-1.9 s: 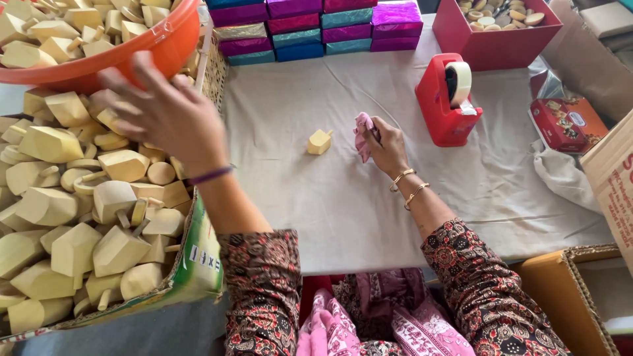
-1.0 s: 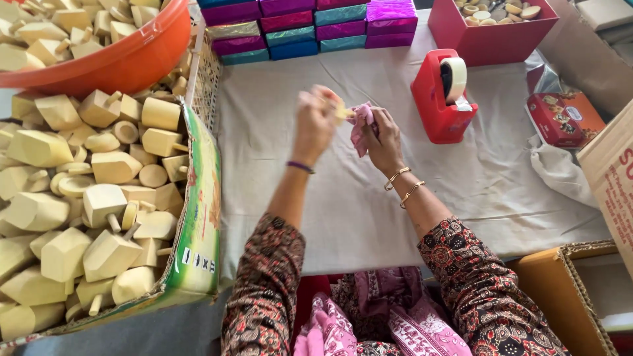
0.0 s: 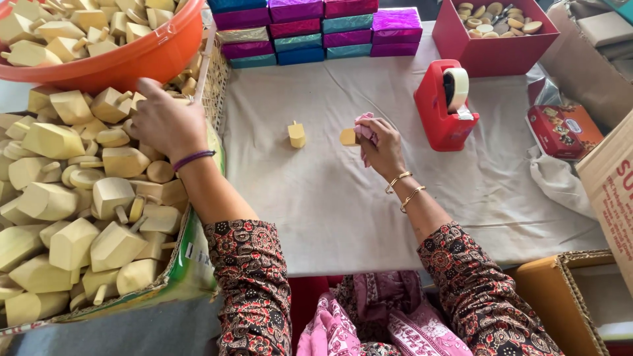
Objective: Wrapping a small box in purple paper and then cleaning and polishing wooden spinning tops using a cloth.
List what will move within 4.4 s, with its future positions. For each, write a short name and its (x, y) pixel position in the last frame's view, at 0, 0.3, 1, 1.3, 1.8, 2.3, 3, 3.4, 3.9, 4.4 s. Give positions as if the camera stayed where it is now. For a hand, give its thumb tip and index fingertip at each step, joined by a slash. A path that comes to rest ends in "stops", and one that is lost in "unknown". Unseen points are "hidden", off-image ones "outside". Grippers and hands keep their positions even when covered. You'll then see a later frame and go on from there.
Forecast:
pink cloth: (364, 132) (365, 134) (381, 137) (376, 139) (375, 140) (348, 134) (356, 129) (360, 129) (370, 144) (372, 143)
faceted wooden spinning top: (348, 137) (349, 138) (362, 126) (358, 130) (356, 128) (336, 136) (333, 123) (345, 130) (353, 131) (361, 139)
cylindrical wooden piece: (179, 102) (188, 59) (309, 109) (288, 118) (248, 134) stops
left hand: (189, 102)/(155, 90) (165, 66)/(144, 50) (308, 108)/(301, 100) (249, 134)/(249, 124) (356, 120)/(345, 106) (329, 115)/(337, 137) (332, 110)/(339, 120) (332, 112)/(347, 117) (339, 110)/(349, 121) (351, 122)/(359, 126)
right hand: (357, 135)/(355, 126) (358, 135)/(356, 127) (378, 121)/(376, 114) (371, 124)/(370, 118) (374, 127)/(372, 117) (354, 145)/(343, 127) (352, 145)/(350, 127) (361, 133)/(358, 119) (369, 135)/(368, 123) (372, 130)/(369, 116)

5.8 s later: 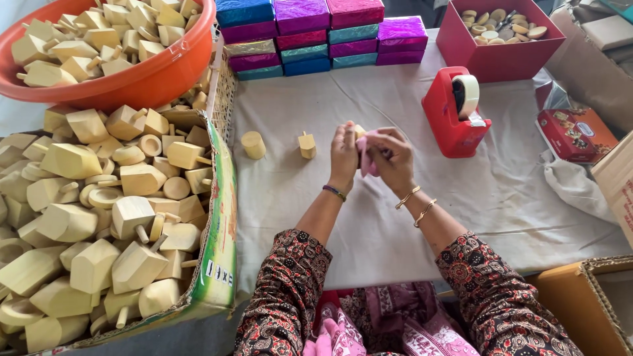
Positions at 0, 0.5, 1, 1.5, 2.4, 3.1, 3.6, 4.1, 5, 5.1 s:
pink cloth: (367, 156) (372, 155) (371, 153) (367, 158) (358, 159) (368, 154) (379, 161) (389, 153) (374, 152) (367, 150)
faceted wooden spinning top: (358, 133) (358, 133) (356, 134) (357, 133) hidden (353, 136) (365, 139) (378, 142) (360, 141) (355, 143)
left hand: (348, 124)/(357, 134) (350, 125)/(359, 134) (357, 125)/(363, 126) (344, 122)/(357, 138) (349, 137)/(357, 144) (353, 131)/(348, 123) (374, 141)/(371, 135) (384, 139)/(375, 127) (358, 131)/(360, 130) (345, 124)/(353, 137)
right hand: (368, 149)/(364, 138) (369, 146)/(367, 135) (372, 146)/(369, 135) (369, 147)/(369, 140) (357, 152)/(354, 141) (375, 135)/(370, 134) (387, 133)/(376, 146) (403, 119)/(395, 129) (373, 136)/(371, 136) (369, 141)/(366, 133)

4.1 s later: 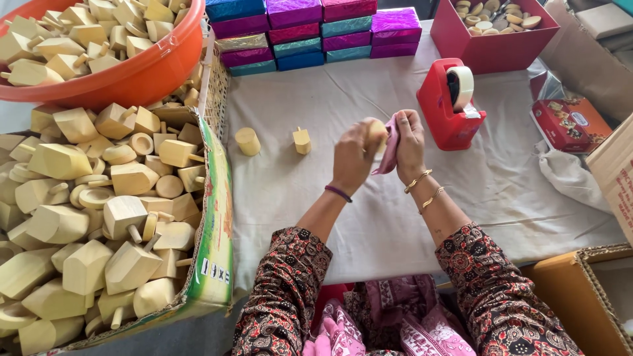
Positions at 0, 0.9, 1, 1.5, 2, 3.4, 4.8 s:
pink cloth: (389, 146) (372, 145) (365, 143) (372, 145) (369, 151) (376, 157) (370, 159)
small wooden spinning top: (302, 141) (302, 141) (302, 141) (302, 141) (302, 141) (302, 141) (331, 137)
faceted wooden spinning top: (377, 135) (358, 134) (354, 136) (352, 124) (353, 124) hidden (348, 160)
left hand: (382, 132)/(373, 119) (356, 124)/(358, 123) (343, 117)/(352, 130) (362, 124)/(353, 108) (352, 120)/(351, 108) (363, 132)/(365, 137) (337, 137)/(326, 129)
right hand: (402, 111)/(394, 121) (371, 129)/(369, 129) (367, 134)/(364, 126) (369, 127)/(370, 124) (363, 135)/(365, 132) (379, 125)/(378, 138) (367, 131)/(366, 136)

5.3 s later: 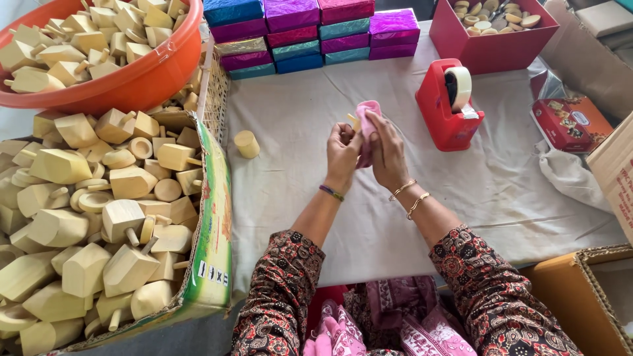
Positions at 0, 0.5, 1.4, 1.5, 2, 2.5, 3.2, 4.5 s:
pink cloth: (367, 129) (366, 128) (378, 133) (368, 124) (373, 139) (372, 142) (372, 141) (364, 144)
left hand: (361, 130)/(353, 127) (357, 125)/(360, 117) (372, 129)/(369, 122) (362, 124)/(362, 120) (360, 122)/(362, 119) (356, 121)/(358, 118) (349, 117)/(356, 108) (347, 123)/(341, 123)
right hand: (371, 134)/(367, 111) (373, 125)/(372, 109) (392, 113)/(378, 123) (375, 121)/(375, 117) (371, 125)/(367, 121) (369, 128)/(368, 126) (367, 129)/(365, 124) (363, 138)/(358, 134)

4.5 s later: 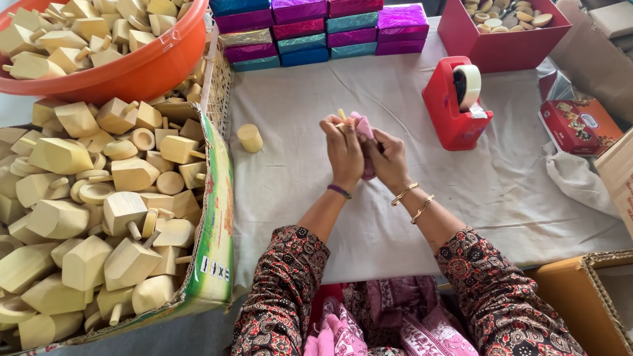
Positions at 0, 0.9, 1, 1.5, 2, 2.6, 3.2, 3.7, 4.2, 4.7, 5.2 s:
pink cloth: (365, 141) (367, 133) (367, 132) (374, 130) (376, 150) (379, 146) (380, 152) (369, 139) (367, 149) stops
small wooden spinning top: (346, 124) (353, 126) (351, 124) (356, 119) (372, 130) (370, 128) (367, 127) (358, 127) (349, 127) stops
left hand: (348, 119)/(342, 120) (341, 118)/(354, 114) (340, 118)/(354, 116) (350, 117)/(347, 118) (370, 123)/(372, 128) (375, 124)/(365, 122) (376, 128)/(364, 119) (357, 129)/(363, 125) (342, 122)/(352, 123) stops
right hand: (364, 136)/(359, 131) (361, 145)/(364, 120) (364, 144)/(367, 123) (370, 133)/(376, 112) (377, 133)/(378, 119) (389, 118)/(385, 122) (392, 118)/(382, 124) (369, 134)/(370, 111) (364, 136)/(365, 133) (363, 137)/(367, 140) (360, 138)/(364, 142)

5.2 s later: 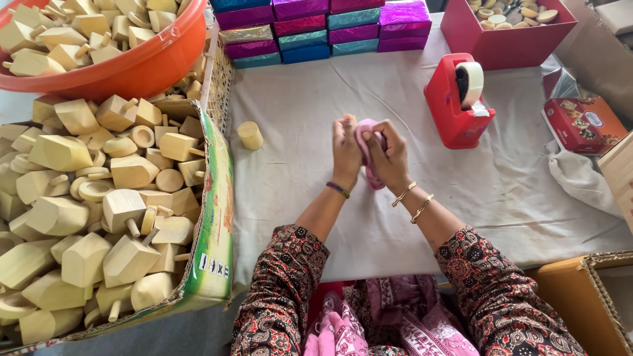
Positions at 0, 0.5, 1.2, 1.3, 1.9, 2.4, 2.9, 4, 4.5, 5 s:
small wooden spinning top: (351, 123) (360, 136) (349, 119) (350, 122) (355, 126) (354, 123) (352, 125) (358, 124) hidden hidden
left hand: (347, 119)/(355, 122) (347, 117)/(357, 125) (344, 112)/(349, 128) (340, 112)/(343, 129) (348, 114)/(354, 123) (343, 115)/(359, 120) (339, 116)/(356, 124) (348, 122)/(364, 130) stops
right hand: (363, 135)/(368, 139) (372, 129)/(372, 133) (369, 133)/(370, 136) (355, 141)/(361, 142) (360, 138)/(366, 139) (365, 134)/(371, 138) (359, 139)/(369, 141) (366, 137)/(374, 138) (367, 133)/(373, 133) (375, 128)/(377, 129)

